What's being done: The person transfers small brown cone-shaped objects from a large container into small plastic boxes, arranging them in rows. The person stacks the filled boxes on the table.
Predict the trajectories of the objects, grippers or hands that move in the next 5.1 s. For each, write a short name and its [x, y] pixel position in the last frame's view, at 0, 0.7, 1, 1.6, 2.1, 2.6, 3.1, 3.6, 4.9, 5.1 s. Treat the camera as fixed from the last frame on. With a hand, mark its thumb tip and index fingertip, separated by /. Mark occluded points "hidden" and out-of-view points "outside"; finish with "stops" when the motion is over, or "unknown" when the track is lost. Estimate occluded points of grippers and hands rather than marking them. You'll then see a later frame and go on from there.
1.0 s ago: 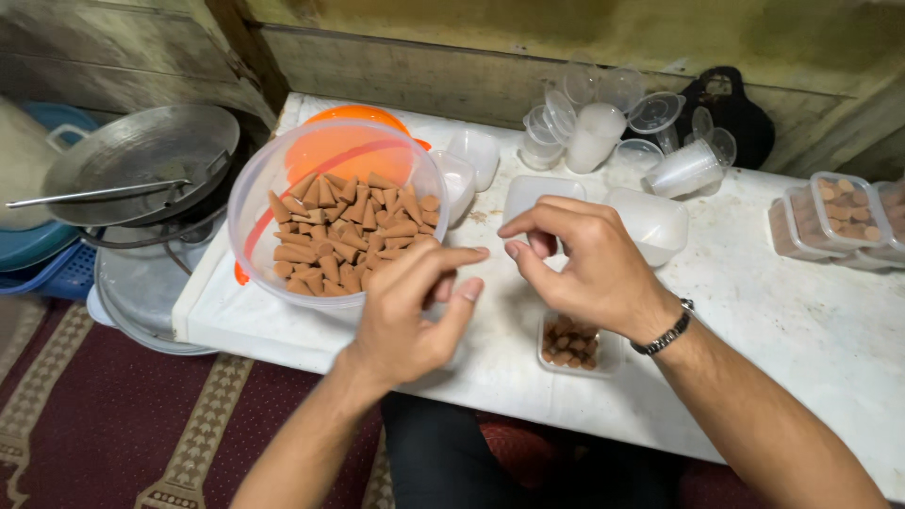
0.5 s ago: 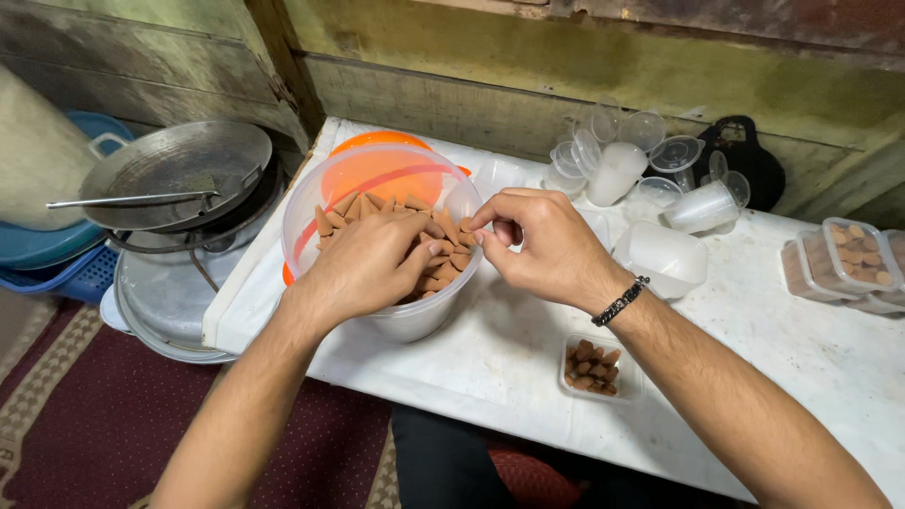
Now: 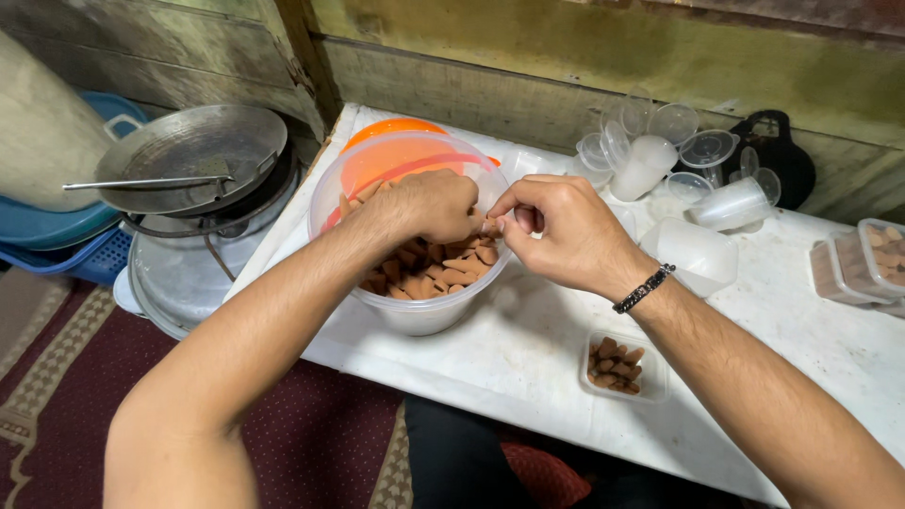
small brown cone: hidden [444, 189] [567, 245] [660, 351] [645, 350] [629, 353] [616, 356] [603, 359] hidden hidden
left hand: [479, 226]/[462, 226] [461, 213]/[458, 194] [567, 255]/[583, 217] [649, 366]/[658, 317] [598, 324]/[602, 294] [583, 330]/[595, 304] [584, 332]/[597, 305] [585, 331]/[597, 305] [483, 234]/[490, 211] [414, 199]/[425, 185]
right hand: [505, 224]/[497, 223] [562, 235]/[551, 233] [658, 260]/[643, 256] [684, 366]/[676, 353] [657, 357]/[652, 347] [616, 375]/[616, 369] [607, 372]/[609, 371] [623, 368]/[624, 366] [533, 239]/[529, 229] [465, 197]/[449, 187]

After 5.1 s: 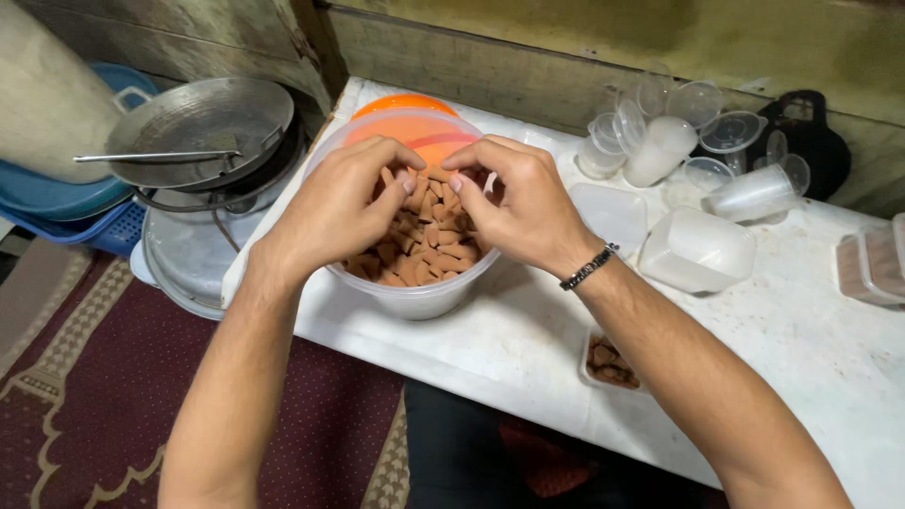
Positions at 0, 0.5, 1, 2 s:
left hand: [406, 179]/[418, 164] [393, 225]/[376, 210] [381, 228]/[365, 208] [657, 360]/[673, 268]
right hand: [459, 178]/[442, 167] [448, 176]/[429, 161] [449, 176]/[430, 163] [659, 354]/[652, 340]

